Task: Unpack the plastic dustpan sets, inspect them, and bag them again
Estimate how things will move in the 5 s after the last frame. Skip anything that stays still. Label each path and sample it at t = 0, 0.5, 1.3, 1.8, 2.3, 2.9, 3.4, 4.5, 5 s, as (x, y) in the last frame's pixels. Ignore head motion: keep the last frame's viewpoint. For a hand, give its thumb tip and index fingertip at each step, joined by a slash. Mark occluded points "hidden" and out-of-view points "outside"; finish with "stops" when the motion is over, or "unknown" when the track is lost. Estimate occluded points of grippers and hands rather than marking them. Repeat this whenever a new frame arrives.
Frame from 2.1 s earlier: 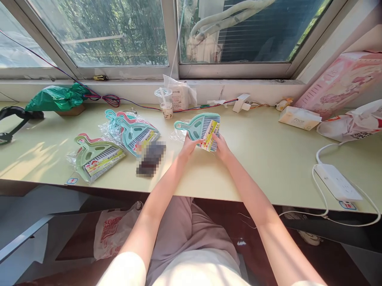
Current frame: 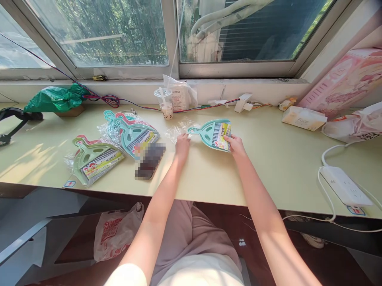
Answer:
teal dustpan and brush set: (214, 134) (211, 137) (210, 128) (217, 127) (217, 127) (212, 128) (215, 126) (203, 133) (208, 135)
clear plastic bag: (179, 131) (185, 127) (200, 120) (212, 124) (214, 125) (210, 126) (214, 126) (201, 134) (206, 136)
left hand: (188, 140)/(191, 135) (181, 135)/(184, 135) (200, 134)/(194, 125) (214, 139)/(211, 133) (214, 142)/(205, 137) (212, 142)/(204, 136) (217, 146)/(208, 134) (199, 141)/(199, 137) (201, 144)/(204, 141)
right hand: (222, 136)/(223, 134) (220, 138)/(220, 135) (215, 137)/(216, 138) (221, 136)/(222, 137) (222, 137)/(222, 138) (218, 137)/(218, 137) (225, 131)/(220, 132) (217, 138)/(216, 137) (221, 138)/(222, 137)

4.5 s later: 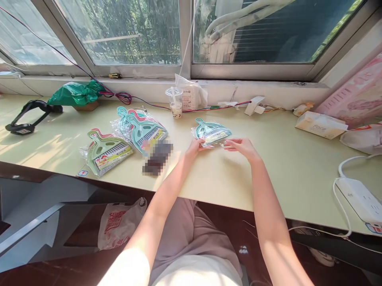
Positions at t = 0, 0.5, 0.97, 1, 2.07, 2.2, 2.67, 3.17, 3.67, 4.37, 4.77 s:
teal dustpan and brush set: (212, 133) (216, 136) (218, 137) (218, 137) (218, 132) (214, 128) (230, 131) (273, 135) (278, 137) stops
clear plastic bag: (210, 133) (215, 137) (217, 138) (217, 138) (216, 133) (213, 129) (229, 132) (272, 136) (278, 138) stops
mint green dustpan: (147, 134) (147, 134) (147, 134) (147, 134) (147, 134) (147, 134) (147, 134) (147, 134) (147, 134) (170, 116) (209, 134)
mint green hand brush: (149, 133) (149, 133) (149, 133) (149, 133) (149, 133) (149, 133) (149, 133) (149, 133) (149, 133) (171, 116) (210, 132)
yellow printed label card: (155, 140) (155, 140) (155, 140) (155, 140) (155, 140) (155, 140) (155, 140) (155, 140) (155, 140) (176, 131) (214, 144)
clear plastic bag: (149, 136) (149, 136) (149, 136) (149, 136) (149, 136) (149, 136) (149, 136) (149, 136) (149, 136) (171, 120) (209, 135)
left hand: (207, 141)/(207, 137) (209, 144)/(212, 142) (212, 148)/(214, 146) (212, 148)/(214, 145) (208, 136)/(206, 136) (205, 134)/(203, 135) (206, 132)/(204, 131) (196, 136)/(199, 134) (134, 128)/(128, 127) (156, 110)/(155, 109) (194, 127)/(193, 131)
right hand: (226, 139)/(225, 138) (230, 139)/(231, 138) (229, 144)/(232, 139) (229, 144)/(232, 137) (230, 138)/(233, 131) (229, 136)/(229, 131) (243, 139)/(244, 138) (284, 147)/(308, 149) (247, 136)/(246, 129) (228, 139)/(230, 129) (222, 144)/(214, 142)

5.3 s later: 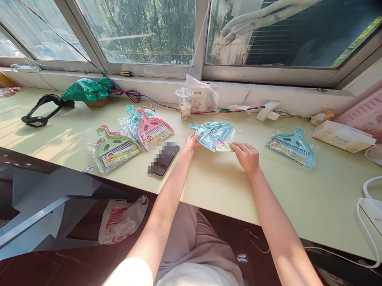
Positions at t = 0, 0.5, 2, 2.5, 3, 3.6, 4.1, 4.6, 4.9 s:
mint green dustpan: (214, 135) (204, 130) (220, 145) (243, 129) (223, 131) (223, 134) (222, 136) (212, 146) (211, 149)
mint green hand brush: (215, 133) (207, 129) (224, 144) (247, 130) (227, 133) (234, 132) (242, 140) (245, 155) (243, 158)
clear plastic bag: (215, 137) (209, 132) (215, 149) (207, 142) (196, 131) stops
left hand: (202, 135)/(201, 132) (194, 131)/(189, 125) (212, 136)/(207, 135) unknown
right hand: (236, 148)/(228, 145) (248, 152)/(235, 146) (238, 144)/(241, 142) (261, 139)/(266, 138) (239, 142)/(242, 140) (230, 141)/(233, 133) (238, 141)/(240, 140) (249, 143)/(252, 147) (257, 148)/(255, 147)

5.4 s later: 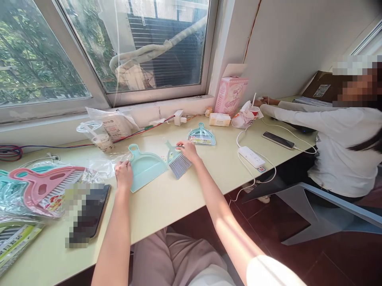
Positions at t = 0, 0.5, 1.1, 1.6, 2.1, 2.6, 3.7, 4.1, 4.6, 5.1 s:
mint green dustpan: (145, 168) (156, 166) (161, 168) (163, 170) (138, 157) (137, 158) (148, 156) (149, 155) (165, 147) (173, 147)
mint green hand brush: (177, 160) (156, 164) (161, 167) (163, 169) (140, 157) (139, 158) (147, 153) (148, 153) (164, 144) (173, 145)
yellow printed label card: hidden hidden hidden hidden (168, 156) (167, 153) (156, 157) (157, 156) (172, 147) (180, 146)
clear plastic bag: (103, 168) (103, 168) (103, 168) (103, 168) (103, 168) (103, 168) (103, 168) (103, 168) (137, 165) (153, 171)
left hand: (129, 163)/(131, 161) (151, 159)/(150, 154) (155, 161)/(156, 158) (157, 165)/(158, 162) (134, 160)/(132, 157) (134, 160)/(130, 158) (149, 164)/(143, 156) (144, 160)/(144, 154) (133, 173)/(141, 172) (155, 180)/(151, 165)
right hand: (177, 148)/(176, 147) (160, 153)/(160, 152) (159, 156)/(159, 153) (163, 149)/(160, 153) (176, 158)/(176, 153) (172, 149)/(167, 144) (159, 157)/(160, 154) (159, 158)/(160, 155) (173, 150)/(174, 147) (181, 148)/(181, 145)

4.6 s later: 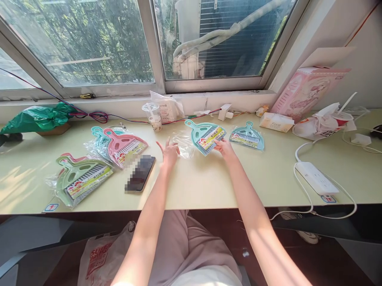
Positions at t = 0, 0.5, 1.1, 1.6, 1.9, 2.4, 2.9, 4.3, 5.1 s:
mint green dustpan: (206, 136) (214, 138) (209, 149) (211, 151) (211, 154) (211, 147) (204, 143) (193, 134) (197, 133)
mint green hand brush: (206, 133) (214, 136) (210, 147) (211, 150) (211, 152) (211, 146) (204, 141) (193, 133) (197, 131)
yellow printed label card: (212, 138) (221, 139) (217, 146) (218, 149) (217, 150) (217, 145) (210, 142) (199, 140) (203, 136)
clear plastic bag: (182, 145) (194, 155) (181, 150) (183, 144) (181, 142) (176, 140) (174, 133) (202, 129) (205, 130)
left hand: (173, 152)/(180, 154) (190, 164)/(189, 150) (181, 151)/(179, 147) (178, 152)/(179, 150) (176, 152)/(178, 154) (176, 146)/(176, 146) (172, 143)/(174, 145) (189, 141)/(190, 136) (192, 141)/(194, 137)
right hand: (213, 141)/(215, 138) (222, 141)/(223, 138) (220, 148)/(219, 145) (221, 149)/(221, 147) (220, 151)/(220, 148) (220, 147)/(221, 144) (213, 144)/(212, 142) (201, 140)/(203, 140) (205, 140)/(207, 140)

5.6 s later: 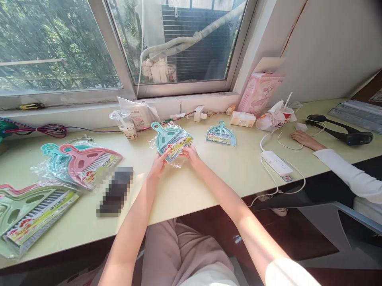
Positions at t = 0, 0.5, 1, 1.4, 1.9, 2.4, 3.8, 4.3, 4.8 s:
mint green dustpan: (172, 141) (173, 141) (172, 140) (172, 141) (174, 140) (173, 141) (174, 140) (164, 143) (171, 149)
mint green hand brush: (172, 139) (173, 140) (172, 139) (172, 139) (174, 139) (173, 139) (174, 139) (164, 142) (171, 147)
yellow printed label card: (178, 148) (178, 148) (178, 147) (178, 148) (180, 147) (179, 147) (179, 147) (169, 149) (173, 154)
left hand: (170, 150)/(168, 145) (172, 152)/(169, 146) (170, 151)/(166, 146) (171, 150)/(168, 146) (175, 153)/(172, 148) (174, 153)/(170, 147) (175, 154)/(172, 146) (162, 154)/(161, 148) (163, 158)/(165, 154)
right hand: (182, 148)/(183, 145) (182, 148)/(182, 145) (180, 149)/(181, 145) (179, 150)/(182, 145) (181, 148)/(184, 145) (188, 141)/(186, 143) (190, 140)/(188, 142) (194, 140)/(192, 139) (191, 152)/(188, 143)

